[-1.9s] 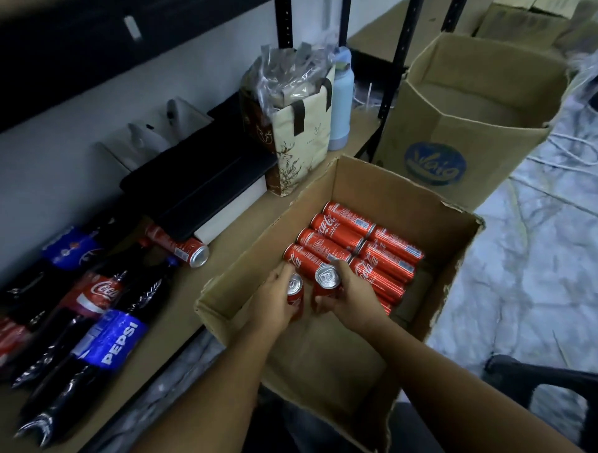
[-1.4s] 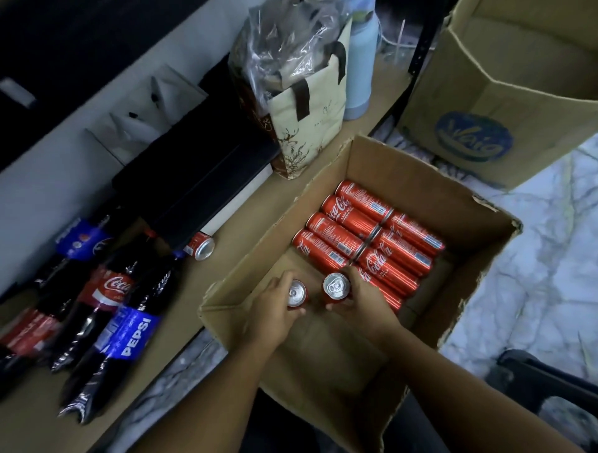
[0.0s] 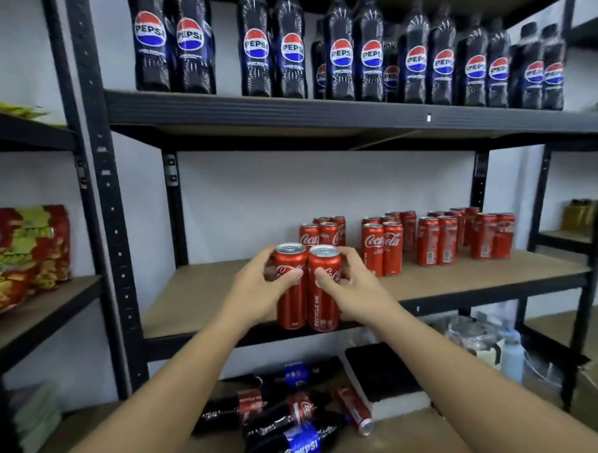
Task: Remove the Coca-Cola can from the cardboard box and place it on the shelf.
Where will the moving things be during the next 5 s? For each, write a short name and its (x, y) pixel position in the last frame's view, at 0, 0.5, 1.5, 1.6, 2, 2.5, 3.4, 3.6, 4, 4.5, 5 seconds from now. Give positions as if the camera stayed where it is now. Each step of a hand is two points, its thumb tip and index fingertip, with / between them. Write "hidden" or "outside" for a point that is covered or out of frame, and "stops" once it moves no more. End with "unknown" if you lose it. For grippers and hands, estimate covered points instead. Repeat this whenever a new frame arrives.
red Coca-Cola can: (291, 286) (267, 261) (253, 246) stops
red Coca-Cola can: (323, 288) (292, 262) (272, 245) stops
left hand: (301, 271)/(293, 249) (275, 256)/(269, 240) (258, 263)/(249, 249) (257, 262)/(249, 251) (259, 274)/(251, 268) (282, 316)/(274, 321) outside outside outside outside outside
right hand: (315, 270)/(328, 247) (281, 258)/(298, 235) (271, 259)/(277, 257) (270, 258)/(276, 256) (268, 271)/(275, 260) (293, 317)/(296, 311) outside outside outside outside outside

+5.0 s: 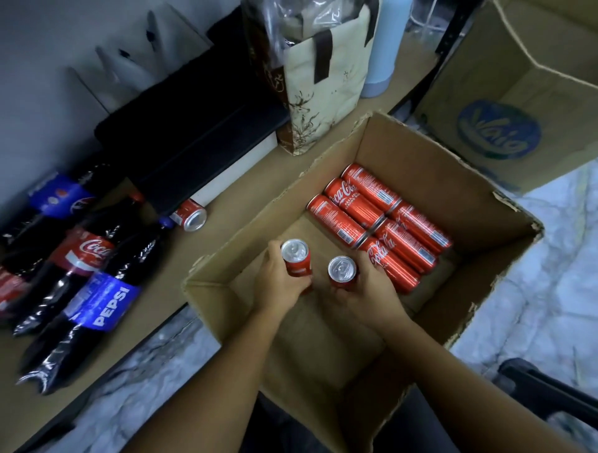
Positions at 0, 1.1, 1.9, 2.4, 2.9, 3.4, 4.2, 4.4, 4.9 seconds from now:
red Coca-Cola can: (296, 258) outside hidden hidden hidden hidden hidden hidden hidden
red Coca-Cola can: (343, 273) outside hidden hidden hidden hidden hidden hidden hidden
red Coca-Cola can: (336, 220) (336, 220) (336, 220) (336, 220) (336, 220) (336, 220) (336, 220) (338, 221) (314, 247)
red Coca-Cola can: (391, 264) (391, 264) (391, 264) (391, 264) (391, 264) (391, 264) (391, 264) (382, 259) (356, 269)

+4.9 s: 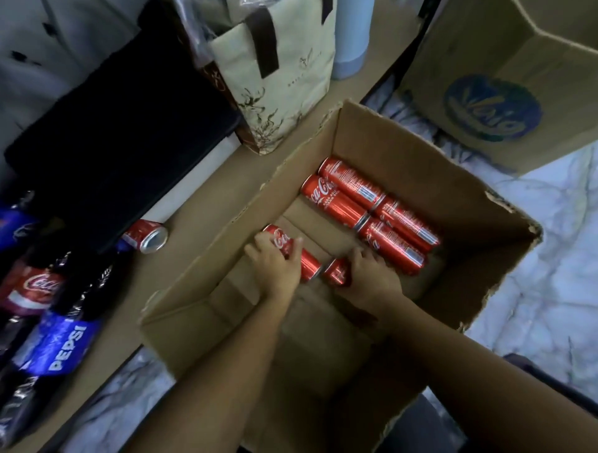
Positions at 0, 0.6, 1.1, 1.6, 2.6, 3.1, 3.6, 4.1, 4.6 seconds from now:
red Coca-Cola can: (292, 252) (272, 281) (258, 302) outside hidden hidden hidden hidden hidden
red Coca-Cola can: (340, 273) (323, 279) (292, 296) outside hidden hidden hidden hidden hidden
left hand: (301, 239)/(276, 241) (284, 306)/(269, 268) (265, 328)/(252, 294) outside unknown
right hand: (332, 288)/(348, 252) (311, 306)/(317, 264) (281, 334)/(288, 294) outside unknown

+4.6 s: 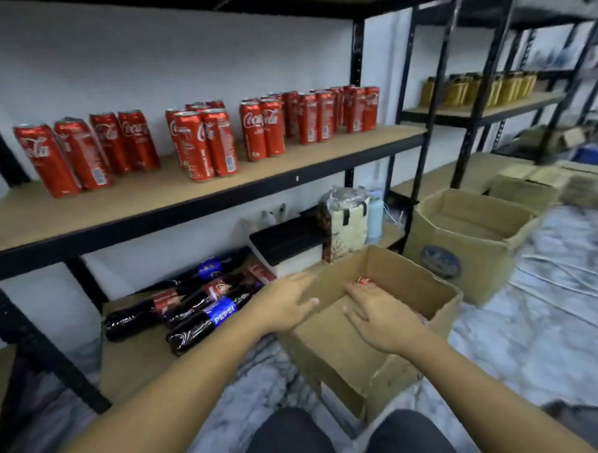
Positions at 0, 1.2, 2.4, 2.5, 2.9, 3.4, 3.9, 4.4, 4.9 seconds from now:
red Coca-Cola can: hidden (357, 299) (321, 320) (321, 316) (305, 288) (169, 233) (99, 160) (111, 150) (102, 146)
red Coca-Cola can: hidden (380, 319) (337, 323) (338, 320) (330, 288) (211, 223) (134, 152) (139, 143) (129, 139)
left hand: (317, 298)/(311, 277) (360, 306)/(360, 299) (327, 327)/(317, 312) (327, 324)/(318, 308) (314, 300)/(307, 270) (185, 229)/(165, 188) (112, 143)/(91, 116) (118, 138)/(108, 122) (112, 140)/(91, 116)
right hand: (343, 305)/(347, 283) (378, 317)/(385, 304) (333, 327)/(336, 310) (332, 324)/(338, 306) (322, 292)/(329, 269) (206, 211)/(210, 177) (123, 130)/(134, 112) (127, 126)/(141, 119) (130, 132)/(135, 116)

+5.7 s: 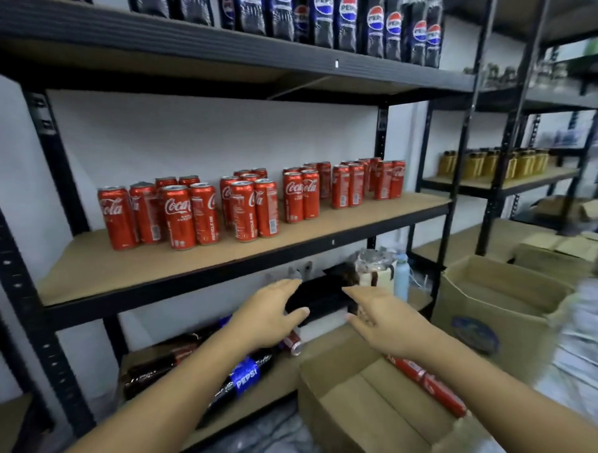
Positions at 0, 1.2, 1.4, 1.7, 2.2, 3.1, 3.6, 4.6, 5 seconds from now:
red Coca-Cola can: (407, 367) (407, 367) (407, 367) (403, 362) (385, 383) (378, 409) (367, 397) (352, 233) (352, 191)
red Coca-Cola can: (445, 395) (445, 395) (445, 395) (432, 380) (412, 405) (396, 396) (390, 395) (378, 231) (371, 189)
left hand: (308, 306)/(300, 274) (421, 371)/(416, 351) (416, 363)/(409, 349) (411, 375)/(415, 356) (391, 373)/(369, 372) (385, 410)/(380, 392) (380, 407)/(369, 377) (367, 219)/(358, 196) (363, 176)/(356, 161)
right hand: (346, 311)/(344, 282) (442, 378)/(444, 367) (432, 369)/(435, 369) (428, 382)/(435, 374) (409, 405)/(417, 387) (393, 402)/(396, 383) (388, 399)/(392, 374) (376, 214)/(379, 200) (370, 173)/(373, 164)

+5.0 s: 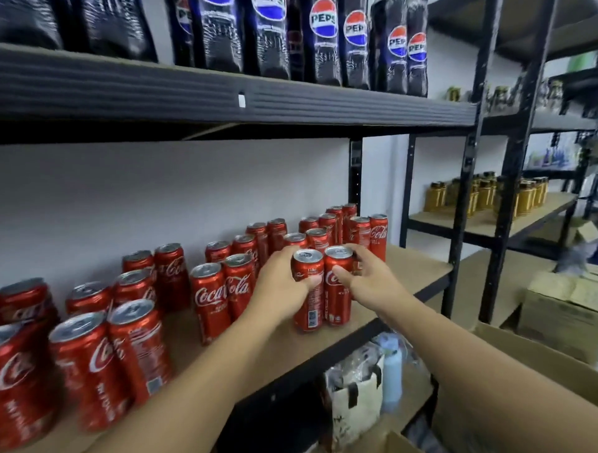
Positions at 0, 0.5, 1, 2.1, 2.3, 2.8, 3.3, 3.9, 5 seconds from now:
left hand: (322, 275)/(310, 246) (320, 268)/(304, 240) (316, 313)/(295, 278) outside outside outside outside outside outside
right hand: (334, 266)/(339, 246) (334, 262)/(340, 241) (347, 315)/(354, 293) outside outside outside outside outside outside

